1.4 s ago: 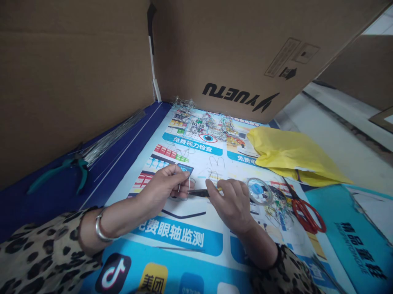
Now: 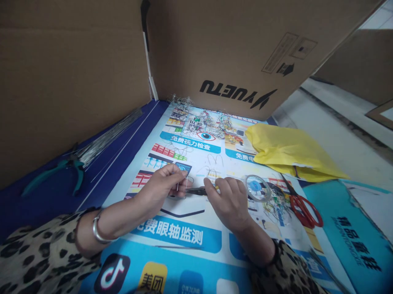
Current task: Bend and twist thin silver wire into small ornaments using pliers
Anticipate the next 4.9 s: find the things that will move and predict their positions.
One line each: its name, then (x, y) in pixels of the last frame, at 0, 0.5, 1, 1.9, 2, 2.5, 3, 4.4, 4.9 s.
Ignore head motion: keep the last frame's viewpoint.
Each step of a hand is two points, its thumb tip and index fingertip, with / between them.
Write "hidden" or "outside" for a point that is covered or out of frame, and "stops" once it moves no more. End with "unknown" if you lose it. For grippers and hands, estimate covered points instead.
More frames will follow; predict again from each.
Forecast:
left hand: (188, 171)/(181, 179) (188, 171)/(181, 178) (188, 172)/(181, 179) (188, 172)/(181, 180) (188, 171)/(181, 179) (189, 171)/(182, 178) (189, 171)/(183, 177) (190, 176)/(193, 172) (188, 175)/(191, 181)
right hand: (210, 186)/(205, 181) (209, 187)/(205, 182) (210, 188)/(205, 182) (210, 188)/(206, 182) (210, 187)/(206, 182) (209, 188)/(207, 183) (208, 190)/(206, 185) (206, 197)/(207, 195) (206, 197)/(206, 195)

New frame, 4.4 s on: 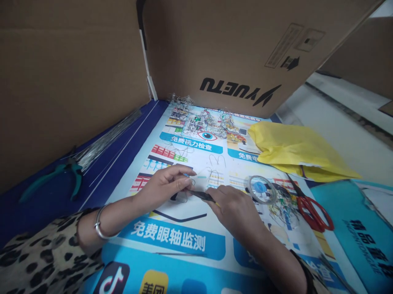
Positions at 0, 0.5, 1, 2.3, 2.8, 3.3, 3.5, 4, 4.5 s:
left hand: (190, 180)/(194, 175) (189, 178)/(191, 185) (192, 183)/(192, 183) (190, 181)/(192, 186) (185, 175)/(185, 182) (186, 176)/(184, 182) (183, 168)/(183, 175) (186, 169)/(179, 176) (188, 173)/(181, 181)
right hand: (208, 201)/(209, 198) (208, 201)/(208, 198) (209, 200)/(210, 198) (210, 197)/(210, 195) (206, 199)/(205, 194) (205, 198)/(204, 193) (207, 195)/(206, 188) (211, 191)/(204, 183) (209, 191)/(202, 184)

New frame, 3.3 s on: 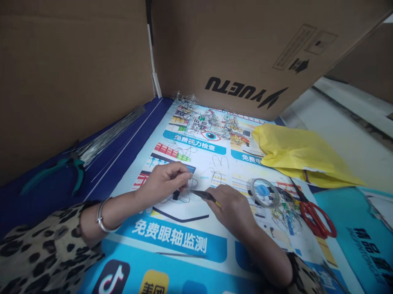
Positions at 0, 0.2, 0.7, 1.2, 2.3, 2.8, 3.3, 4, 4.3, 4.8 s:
left hand: (191, 175)/(188, 181) (188, 166)/(187, 174) (191, 168)/(184, 175) (192, 172)/(185, 180) (193, 176)/(186, 182) (193, 177)/(187, 183) (193, 177)/(186, 183) (192, 183)/(189, 191) (193, 185)/(191, 192) (193, 180)/(189, 189)
right hand: (208, 198)/(206, 193) (210, 195)/(209, 188) (215, 191)/(209, 183) (213, 192)/(206, 184) (211, 193)/(205, 186) (211, 195)/(204, 187) (210, 196)/(205, 188) (209, 201)/(206, 199) (208, 205)/(207, 203) (207, 202)/(206, 194)

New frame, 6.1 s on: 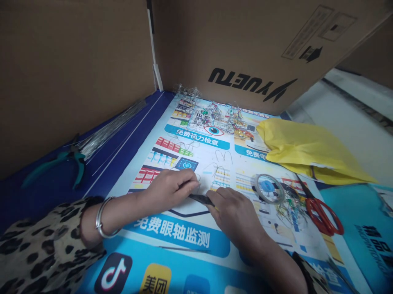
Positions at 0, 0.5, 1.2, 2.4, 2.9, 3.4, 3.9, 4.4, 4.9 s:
yellow-handled needle-nose pliers: (212, 202) (220, 191) (219, 192) (227, 196) (239, 196) stops
small bent silver wire piece: (196, 187) (193, 177) (194, 177) (197, 183) (200, 190) (202, 193) (202, 199) stops
left hand: (196, 183)/(192, 190) (192, 168)/(190, 175) (196, 173)/(196, 179) (191, 178)/(193, 181) (196, 190)/(196, 193) (202, 183)/(200, 194) (205, 202)/(198, 207) (204, 205)/(200, 212) (204, 206)/(199, 213)
right hand: (209, 204)/(209, 201) (209, 190)/(211, 190) (208, 191)/(208, 192) (215, 203)/(217, 191) (204, 192)/(202, 195) (206, 189)/(207, 195) (206, 193)/(208, 200) (205, 197)/(207, 205) (209, 196)/(206, 201)

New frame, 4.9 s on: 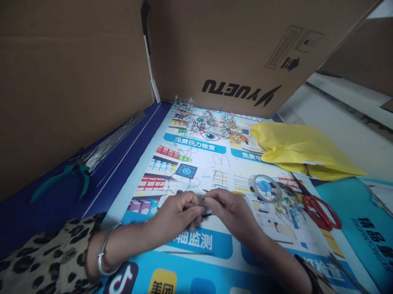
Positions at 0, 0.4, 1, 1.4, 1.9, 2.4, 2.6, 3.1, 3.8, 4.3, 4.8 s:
yellow-handled needle-nose pliers: (228, 194) (228, 194) (225, 194) (228, 199) (240, 197) (232, 204) (232, 206) (227, 199) (198, 171) (199, 171) (196, 170)
small bent silver wire piece: (203, 203) (211, 222) (201, 197) (200, 190) (200, 190) (197, 191) (198, 192) (197, 188) (179, 164) (173, 163) (171, 166)
left hand: (204, 208)/(199, 215) (210, 228)/(209, 237) (198, 193)/(199, 202) (200, 192)/(196, 202) (199, 192)/(194, 202) (197, 191)/(196, 201) (198, 193)/(194, 206) (196, 187)/(195, 198) (178, 165)/(179, 168) (169, 163)/(173, 166) (168, 167)/(169, 170)
right hand: (208, 199)/(206, 203) (233, 215)/(228, 194) (231, 202)/(226, 201) (224, 205)/(220, 201) (229, 201)/(229, 200) (219, 210)/(216, 202) (215, 211)/(209, 202) (214, 202)/(210, 196) (197, 178)/(200, 172) (202, 179)/(204, 174) (203, 180)/(205, 173)

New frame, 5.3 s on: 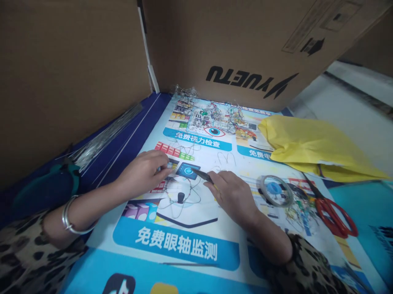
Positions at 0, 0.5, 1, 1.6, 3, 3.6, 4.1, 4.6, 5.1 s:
yellow-handled needle-nose pliers: (212, 180) (211, 181) (209, 179) (204, 181) (203, 185) (203, 186) (205, 184) stops
small bent silver wire piece: (172, 169) (182, 171) (177, 168) (177, 174) (180, 177) (181, 179) (182, 178) (182, 183) (182, 182)
left hand: (173, 170)/(167, 173) (177, 174)/(185, 172) (172, 168)/(172, 168) (175, 170)/(174, 174) (178, 176)/(180, 177) (178, 175)/(180, 178) (184, 178)/(182, 179) (184, 183)/(186, 182) (187, 181)/(184, 191)
right hand: (206, 184)/(209, 177) (208, 186)/(210, 178) (205, 184)/(206, 177) (201, 186)/(202, 178) (201, 187)/(200, 180) (200, 189)/(199, 181) (202, 186)/(201, 180) stops

